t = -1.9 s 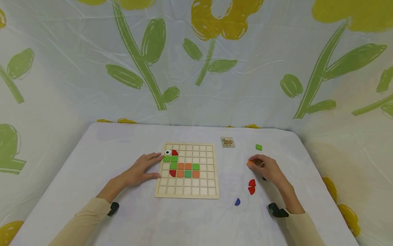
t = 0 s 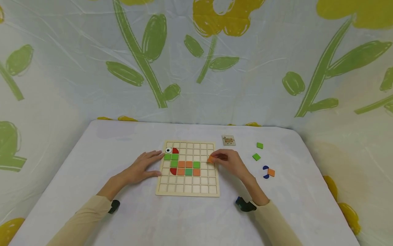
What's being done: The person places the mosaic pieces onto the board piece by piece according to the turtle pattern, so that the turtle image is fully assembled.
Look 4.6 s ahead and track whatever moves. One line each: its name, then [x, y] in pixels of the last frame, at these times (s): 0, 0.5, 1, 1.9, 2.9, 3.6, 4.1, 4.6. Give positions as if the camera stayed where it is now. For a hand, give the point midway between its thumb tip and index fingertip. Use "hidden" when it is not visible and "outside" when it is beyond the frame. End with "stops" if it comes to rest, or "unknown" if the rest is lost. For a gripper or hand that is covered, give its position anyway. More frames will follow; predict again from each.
orange square tile: [211, 159] [204, 164] stops
green square tile: [256, 157] [256, 157] [256, 157] [256, 157] [258, 155] [256, 157] [248, 156] [234, 159]
right hand: [212, 159] [205, 163] [205, 164] [221, 157] [255, 155] [257, 157] [250, 156] [235, 160]

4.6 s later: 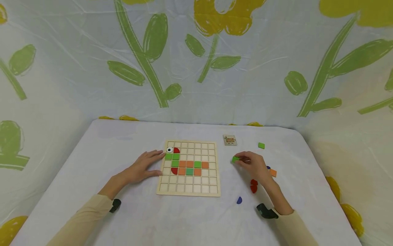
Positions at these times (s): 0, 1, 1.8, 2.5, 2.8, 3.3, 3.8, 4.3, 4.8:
green square tile: [235, 159] [208, 170] [205, 172] stops
right hand: [237, 160] [209, 171] [205, 172] [209, 171] [218, 164] [237, 155] [252, 146] [262, 145] [262, 146]

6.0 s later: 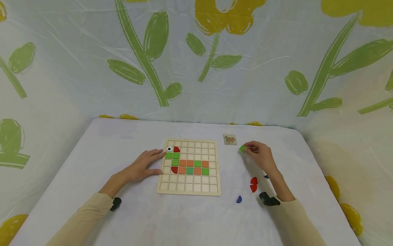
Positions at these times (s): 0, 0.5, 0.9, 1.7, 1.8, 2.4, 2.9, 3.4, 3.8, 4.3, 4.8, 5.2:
green square tile: [243, 148] [230, 149] [218, 151] [197, 152] [195, 153] [189, 156] stops
right hand: [246, 148] [233, 149] [220, 151] [199, 152] [196, 153] [190, 154] [191, 155] [200, 155] [211, 157] [227, 158] [244, 159] [260, 162]

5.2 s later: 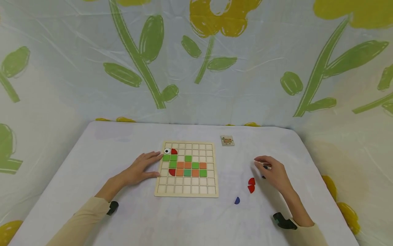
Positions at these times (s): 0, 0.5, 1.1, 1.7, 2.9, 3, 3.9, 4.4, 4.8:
orange square tile: [270, 172] [271, 171] [270, 172] [265, 167] [228, 157] [225, 157] [197, 156] [195, 158] [194, 159]
right hand: [257, 162] [270, 169] [273, 173] [267, 168] [230, 158] [227, 158] [199, 155] [195, 157] [195, 158]

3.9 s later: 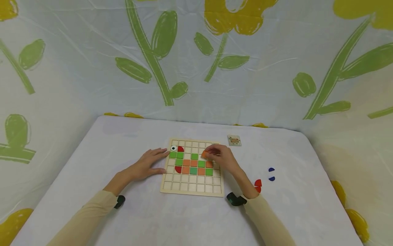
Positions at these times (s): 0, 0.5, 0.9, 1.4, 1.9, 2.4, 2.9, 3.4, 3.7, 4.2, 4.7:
red quarter-circle tile: [258, 183] [258, 183] [258, 183] [258, 183] [258, 183] [258, 183] [258, 183] [259, 183] [259, 183] [251, 176] [235, 167]
right hand: [206, 154] [203, 156] [202, 157] [213, 157] [230, 162] [247, 170] [258, 180] [261, 183] [261, 184] [254, 176] [238, 167]

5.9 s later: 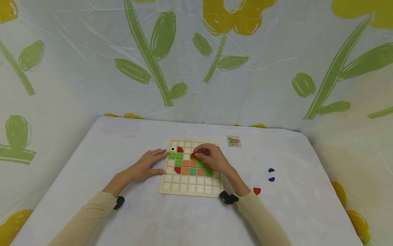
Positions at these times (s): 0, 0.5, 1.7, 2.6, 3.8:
right hand: [195, 154] [187, 155] [187, 156] [210, 161] [250, 179]

